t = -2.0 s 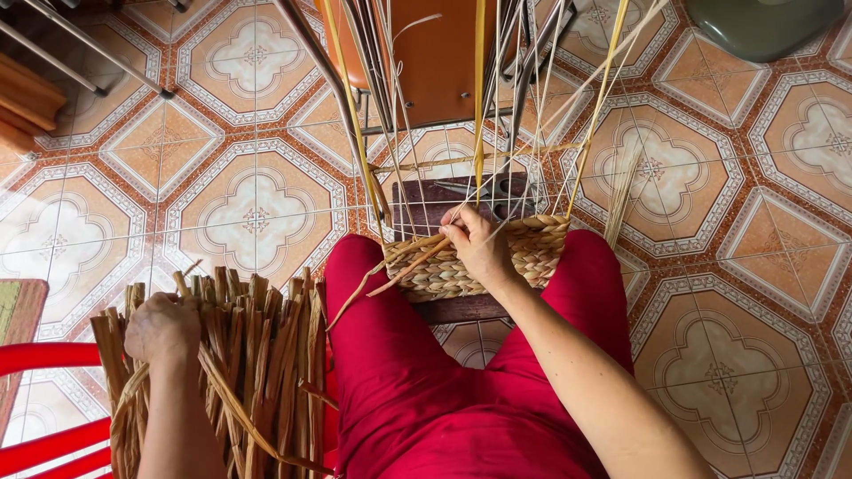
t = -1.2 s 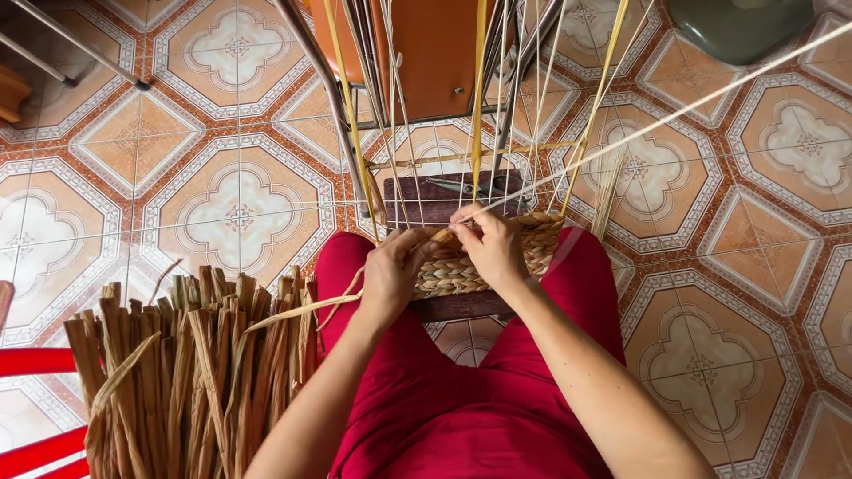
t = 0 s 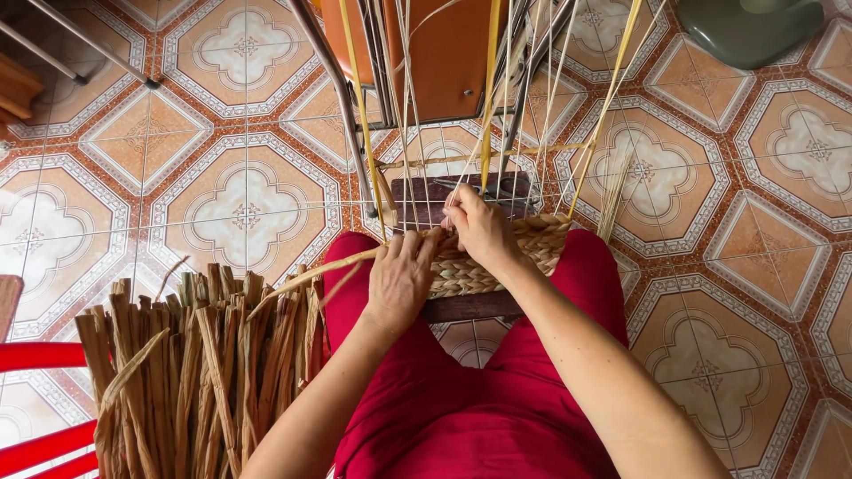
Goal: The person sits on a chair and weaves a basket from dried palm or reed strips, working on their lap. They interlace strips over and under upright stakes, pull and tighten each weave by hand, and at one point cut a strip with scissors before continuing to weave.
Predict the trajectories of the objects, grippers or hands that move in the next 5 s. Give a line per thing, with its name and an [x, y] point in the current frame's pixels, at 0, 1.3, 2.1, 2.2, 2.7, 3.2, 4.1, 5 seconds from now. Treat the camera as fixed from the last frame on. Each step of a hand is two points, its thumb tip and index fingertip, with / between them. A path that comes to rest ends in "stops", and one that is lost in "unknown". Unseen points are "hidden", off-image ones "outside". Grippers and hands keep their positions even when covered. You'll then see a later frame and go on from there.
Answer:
long thin-tipped dried reed strip: [326, 269] [329, 329] [296, 313] [299, 303] [359, 272] [260, 271] [262, 318] [272, 348]
left hand: [434, 272]/[434, 228] [422, 240]/[415, 224] [413, 255]/[399, 242] [413, 251]/[395, 236] [415, 214]/[417, 228] [347, 239]/[338, 186] [393, 250]/[380, 246] [387, 226]/[395, 236]
right hand: [450, 206]/[453, 208] [434, 228]/[429, 227] [429, 236]/[427, 228] [418, 246]/[416, 235] [431, 227]/[430, 222] [425, 225]/[420, 231] [428, 227]/[427, 224] [416, 232]/[414, 225]

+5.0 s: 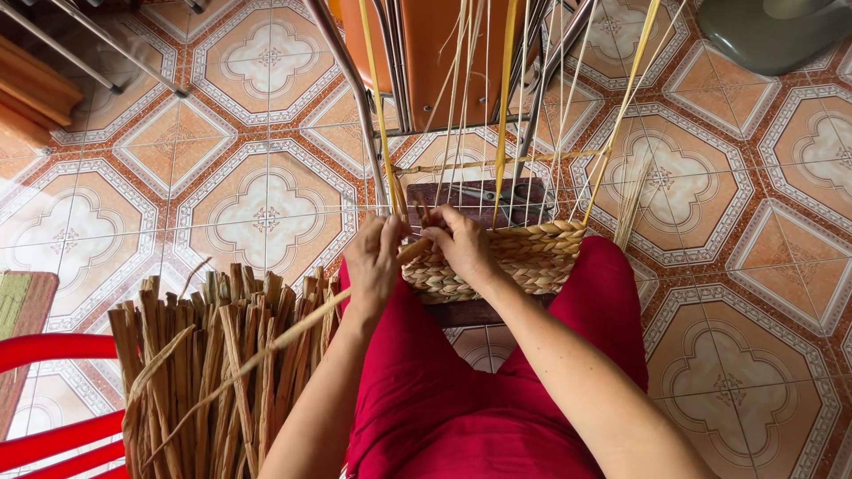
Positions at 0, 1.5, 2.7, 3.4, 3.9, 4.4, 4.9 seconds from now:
long thin-tipped dried reed strip: [286, 339] [353, 334] [344, 354] hidden hidden hidden [323, 369]
left hand: [398, 222]/[406, 233] [349, 240]/[346, 236] [317, 146]/[302, 117] [415, 251]/[406, 239] [420, 253]/[410, 242] [416, 281]/[408, 232] [382, 263]/[380, 246]
right hand: [426, 229]/[425, 223] [414, 232]/[417, 229] [415, 232]/[420, 229] [429, 247]/[433, 242] [431, 258]/[434, 256] [420, 228]/[424, 227] [406, 253]/[404, 238]

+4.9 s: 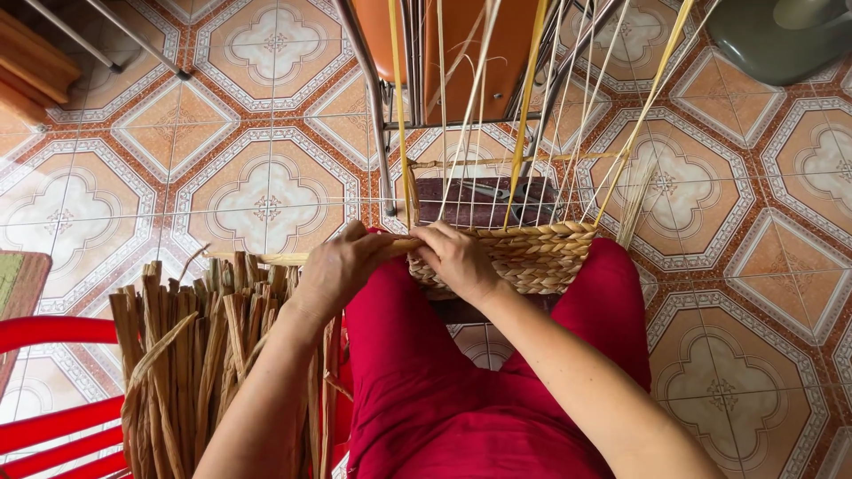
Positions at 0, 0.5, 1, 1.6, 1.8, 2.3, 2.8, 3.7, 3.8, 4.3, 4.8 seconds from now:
gray-handled scissors: [510, 198] [510, 198] [510, 198] [510, 198] [510, 198] [510, 198] [514, 194] [548, 179] [574, 170] [448, 230] [441, 235]
long thin-tipped dried reed strip: [329, 359] [331, 211] [337, 264] [377, 202] [294, 252] [296, 233] [296, 230] [284, 236] [282, 235] [291, 234] [293, 229]
thick tan dried reed strip: [286, 258] [299, 277] [297, 278] [299, 277] [345, 300] [304, 291] [300, 286] [296, 290] [293, 289] [299, 290] [302, 290]
left hand: [392, 256]/[390, 238] [409, 256]/[395, 246] [408, 220]/[418, 211] [360, 226]/[369, 223] [294, 233]/[322, 224] [375, 234]/[390, 240] [373, 234]/[389, 238] [368, 232]/[384, 235] [367, 231]/[381, 235] [384, 242]/[393, 248] [388, 254]/[387, 252]
right hand: [416, 247]/[414, 232] [422, 229]/[428, 220] [417, 223]/[419, 231] [432, 230]/[428, 218] [536, 208]/[532, 203] [536, 197]/[533, 190] [527, 215]/[531, 209] [555, 199]/[566, 185] [579, 191]/[598, 170] [494, 262]/[486, 227] [480, 253]/[454, 225]

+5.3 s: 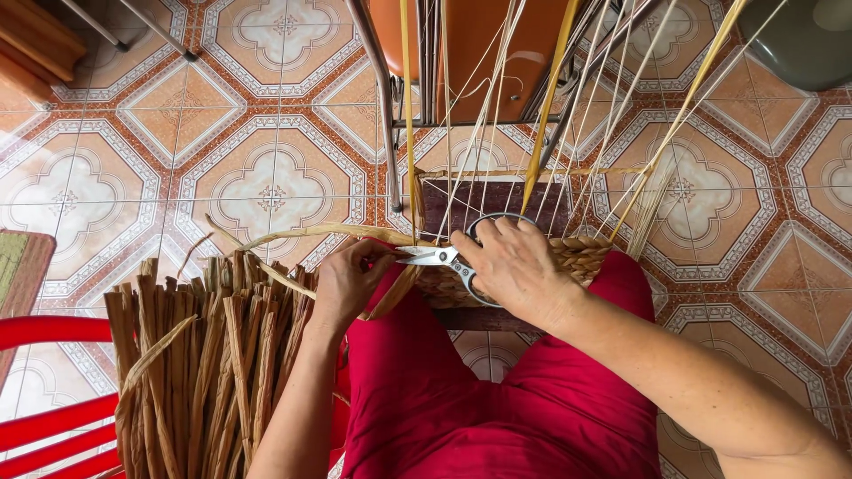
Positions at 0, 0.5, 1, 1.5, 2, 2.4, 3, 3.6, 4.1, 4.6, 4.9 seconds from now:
gray-handled scissors: [457, 258] [472, 264] [485, 241] [482, 238] [481, 243] [716, 198] [531, 218] stops
long thin-tipped dried reed strip: [309, 230] [309, 230] [306, 220] [305, 221] [311, 237] [319, 276] [332, 331] [340, 259] [295, 243] [308, 231] [324, 264]
thick tan dried reed strip: [306, 291] [306, 291] [306, 291] [306, 291] [306, 291] [338, 312] [342, 308] [342, 308] [332, 278] [372, 220] [397, 183]
left hand: [389, 259]/[386, 251] [371, 212]/[368, 183] [430, 208]/[431, 215] [426, 206]/[427, 215] [432, 224]/[440, 227] [403, 231]/[408, 223] [401, 250]/[398, 245] [354, 265]/[346, 258] [414, 276]/[411, 260] [398, 244]/[404, 237] [406, 238]/[408, 229]
right hand: [487, 271]/[463, 233] [478, 301]/[476, 256] [477, 277]/[495, 235] [476, 277]/[495, 229] [480, 275]/[489, 236] [684, 201]/[698, 181] [549, 241]/[539, 209] [400, 249]/[380, 231] [376, 249]/[382, 246] [384, 253]/[380, 247] [435, 237]/[425, 226]

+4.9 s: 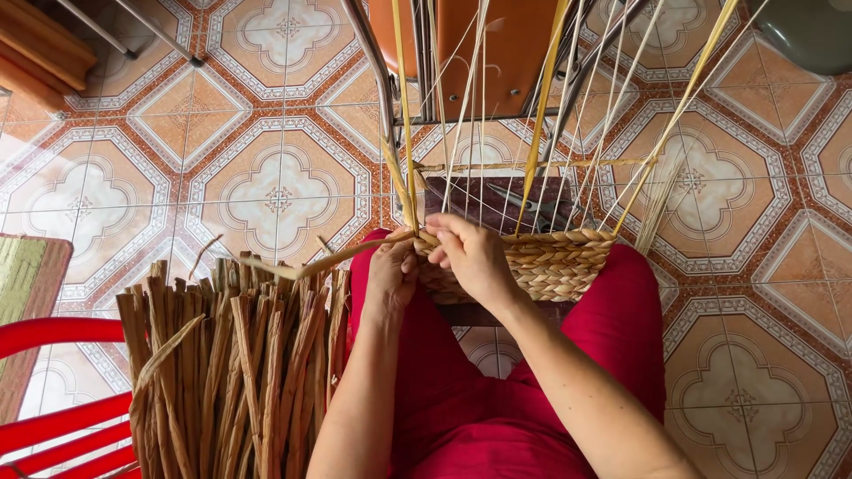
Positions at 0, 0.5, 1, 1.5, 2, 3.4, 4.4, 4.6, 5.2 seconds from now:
long thin-tipped dried reed strip: [326, 261] [323, 260] [320, 249] [337, 286] [379, 341] hidden hidden hidden hidden
thick tan dried reed strip: [397, 180] [413, 171] [475, 195] [526, 327] [500, 397] [568, 262] [614, 344] [614, 343] [553, 269]
left hand: [407, 235]/[409, 226] [418, 238]/[427, 236] [414, 234]/[419, 231] [413, 241]/[405, 230] [424, 243]/[426, 232] [434, 221]/[436, 222] [454, 231]/[438, 233] [445, 227]/[434, 232] [436, 235]/[435, 224]
right hand: [435, 232]/[425, 222] [432, 229]/[440, 201] [457, 259]/[451, 255] [552, 347]/[546, 349] [468, 259]/[455, 250] [473, 270]/[484, 246] [462, 233]/[464, 237] [459, 228]/[465, 244] [455, 230]/[446, 202]

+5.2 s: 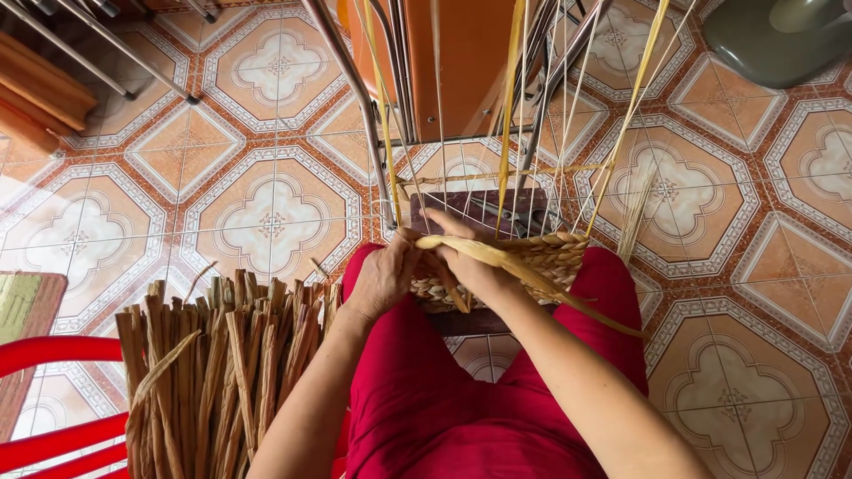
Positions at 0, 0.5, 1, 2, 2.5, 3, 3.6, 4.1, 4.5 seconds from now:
thick tan dried reed strip: [532, 277] [557, 280] [593, 262] [521, 248] [523, 246] [535, 248] [571, 266] [546, 285] [539, 286]
left hand: [418, 249]/[417, 239] [433, 235]/[426, 234] [434, 236]/[425, 239] [410, 243]/[408, 240] [403, 249]/[417, 237] [427, 251]/[415, 230] [451, 251]/[443, 243] [431, 244]/[429, 239] [446, 236]/[439, 238]
right hand: [438, 244]/[428, 218] [492, 250]/[472, 251] [523, 266]/[502, 219] [512, 252]/[527, 276] [518, 251]/[531, 275] [519, 255]/[526, 255] [493, 235]/[495, 231] [457, 215]/[453, 209] [507, 261]/[486, 244]

